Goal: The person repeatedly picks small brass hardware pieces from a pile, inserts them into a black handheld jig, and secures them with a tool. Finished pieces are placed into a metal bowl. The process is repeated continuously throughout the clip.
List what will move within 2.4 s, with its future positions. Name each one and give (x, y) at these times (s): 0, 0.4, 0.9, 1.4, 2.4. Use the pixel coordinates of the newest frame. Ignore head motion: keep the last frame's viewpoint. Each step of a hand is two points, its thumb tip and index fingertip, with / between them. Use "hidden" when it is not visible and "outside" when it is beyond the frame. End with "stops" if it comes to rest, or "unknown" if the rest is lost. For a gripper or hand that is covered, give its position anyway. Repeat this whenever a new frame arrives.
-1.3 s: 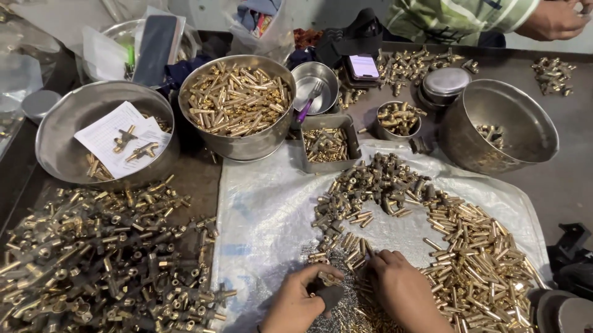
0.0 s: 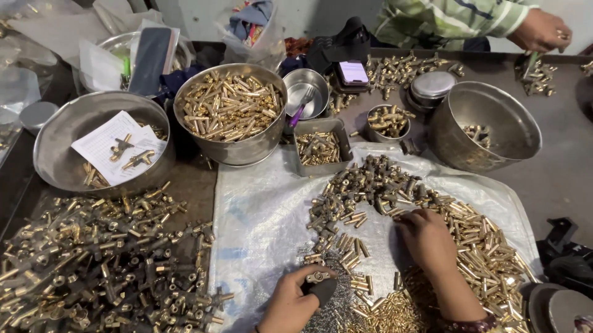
brass valve body: (318, 277) (321, 274) (327, 290) (313, 297) (309, 293)
left hand: (331, 289)/(337, 276) (323, 291)/(330, 271) (335, 307)/(336, 297) (320, 276)/(326, 291) (299, 262)/(308, 269)
right hand: (401, 227)/(404, 215) (353, 255)/(347, 244) (338, 285)/(338, 277) (413, 273)/(409, 260) (325, 296)/(323, 281)

